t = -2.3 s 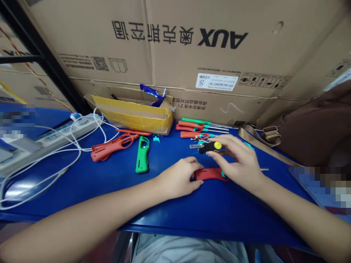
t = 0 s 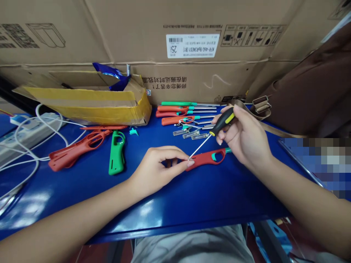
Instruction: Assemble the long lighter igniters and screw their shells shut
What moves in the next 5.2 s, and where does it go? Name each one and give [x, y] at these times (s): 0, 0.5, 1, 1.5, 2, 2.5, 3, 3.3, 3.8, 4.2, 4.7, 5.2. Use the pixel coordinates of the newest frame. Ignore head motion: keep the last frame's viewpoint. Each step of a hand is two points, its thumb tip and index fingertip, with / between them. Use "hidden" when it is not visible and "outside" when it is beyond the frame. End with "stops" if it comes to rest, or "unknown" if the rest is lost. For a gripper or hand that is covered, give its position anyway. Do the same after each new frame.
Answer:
black and yellow screwdriver: [220, 123] [227, 123] [226, 129] [219, 138] [216, 141] [217, 142] [214, 143] [212, 143] [210, 141] [209, 142] [209, 143] [213, 146]
left hand: [193, 164]/[193, 167] [193, 163]/[193, 167] [195, 174]/[194, 157] [190, 173]/[193, 159] stops
right hand: [232, 104]/[225, 112] [246, 103]/[232, 107] [239, 120]/[225, 115] [228, 141]/[218, 127] [225, 145]/[215, 130] [224, 146]/[216, 131] [220, 146]/[212, 127] [211, 153]/[216, 124] [208, 155]/[210, 114] [213, 150]/[207, 112] [212, 154]/[205, 121] [208, 152]/[205, 128]

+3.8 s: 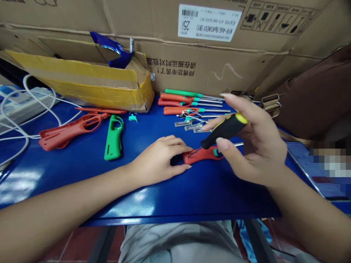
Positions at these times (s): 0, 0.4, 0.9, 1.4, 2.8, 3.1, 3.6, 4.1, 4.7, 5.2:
black and yellow screwdriver: [220, 132] [219, 133] [220, 135] [224, 138] [226, 141] [222, 138] [221, 137] [226, 141] [219, 134] [218, 136]
right hand: [214, 149]/[228, 99] [221, 143]/[224, 98] [220, 147]/[222, 107] [216, 145]/[220, 115] [213, 146]/[220, 119] [220, 146]/[220, 113] [214, 146]/[220, 119] [215, 144]/[216, 121] [222, 142]/[224, 98] [215, 146]/[218, 112]

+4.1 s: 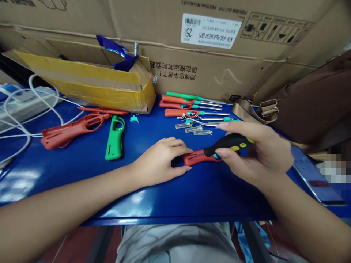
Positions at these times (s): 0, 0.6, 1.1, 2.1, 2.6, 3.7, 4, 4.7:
black and yellow screwdriver: [225, 144] [219, 136] [218, 138] [217, 138] [216, 135] [218, 141] [221, 136] [221, 139]
right hand: [215, 146]/[217, 125] [222, 144]/[224, 103] [215, 148]/[219, 116] [218, 147]/[223, 112] [220, 145]/[221, 110] [220, 150]/[220, 114] [217, 145]/[221, 112] [218, 148]/[216, 124]

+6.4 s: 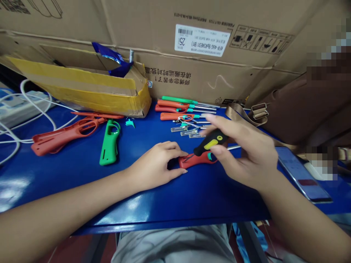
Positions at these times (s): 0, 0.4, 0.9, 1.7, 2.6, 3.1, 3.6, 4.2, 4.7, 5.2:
red long lighter with metal nozzle: [202, 159] [198, 160] [198, 159] [202, 158] [203, 157] [201, 159] [201, 161] [201, 160] [192, 164] [177, 108]
black and yellow screwdriver: [210, 142] [203, 143] [202, 141] [206, 139] [204, 135] [200, 143] [249, 107] [235, 137] [218, 129] [251, 144]
left hand: [186, 171]/[189, 159] [186, 169]/[189, 162] [186, 169]/[188, 163] [186, 170]/[190, 161] [186, 169]/[190, 159] [186, 168]/[189, 159] [178, 170]/[186, 158] [188, 171]/[189, 156] [176, 167]/[184, 160] [163, 116]/[166, 113]
right hand: [209, 146]/[204, 116] [202, 151]/[196, 125] [202, 150]/[197, 124] [201, 148]/[206, 127] [205, 144]/[203, 117] [205, 149]/[198, 136] [266, 98]/[270, 92] [243, 144]/[243, 138] [222, 133]/[222, 130] [231, 97]/[225, 96]

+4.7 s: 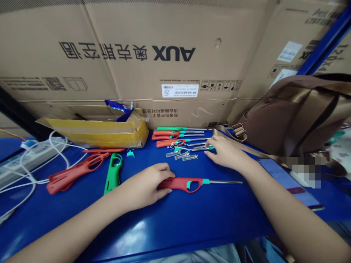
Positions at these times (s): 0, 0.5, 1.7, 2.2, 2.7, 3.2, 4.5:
red long lighter with metal nozzle: [183, 184] [165, 140] [171, 137] stops
black and yellow screwdriver: [208, 148] [239, 158] stops
green lighter shell half: [113, 174] [113, 174] [113, 174] [113, 174] [113, 174] [105, 190] [179, 185]
left hand: [171, 189]/[178, 181] [156, 145]/[159, 143] [168, 144]/[168, 133] [170, 144]/[171, 134] [169, 145]/[170, 133] [124, 167]/[127, 162] [172, 193]/[178, 181]
right hand: [209, 152]/[209, 149] [207, 124]/[204, 123] [187, 146]/[185, 138] [186, 148]/[187, 139] [186, 149]/[187, 139] [194, 162]/[190, 153] [191, 192]/[194, 181]

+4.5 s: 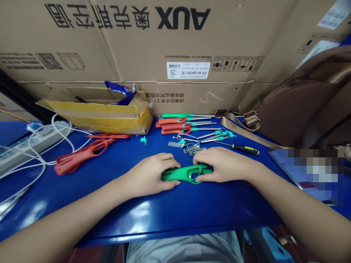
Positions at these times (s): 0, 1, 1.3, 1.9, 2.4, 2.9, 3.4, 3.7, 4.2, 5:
green lighter shell half: [185, 175] [193, 174] [186, 174] [193, 173] [187, 168] stops
green lighter shell half: [181, 170] [185, 160] [183, 160] [192, 158] [184, 151] stops
igniter with white wires: [188, 137] [188, 137] [188, 137] [191, 137] [200, 114] [198, 140] [191, 147] [187, 155] [185, 161] [186, 164]
left hand: [178, 181]/[183, 170] [177, 167]/[180, 152] [181, 167]/[181, 156] [178, 172]/[189, 168] [176, 168]/[186, 162] [178, 166]/[185, 158] [179, 158]/[182, 151] [179, 162]/[181, 159] [176, 163]/[183, 157] [181, 165]/[184, 166]
right hand: [197, 181]/[200, 170] [209, 162]/[225, 167] [201, 168]/[216, 172] [210, 141]/[210, 142] [217, 127]/[217, 126] [210, 143]/[212, 143] [206, 145]/[208, 151] [198, 154]/[200, 158] [194, 164]/[204, 168] [193, 164]/[201, 169]

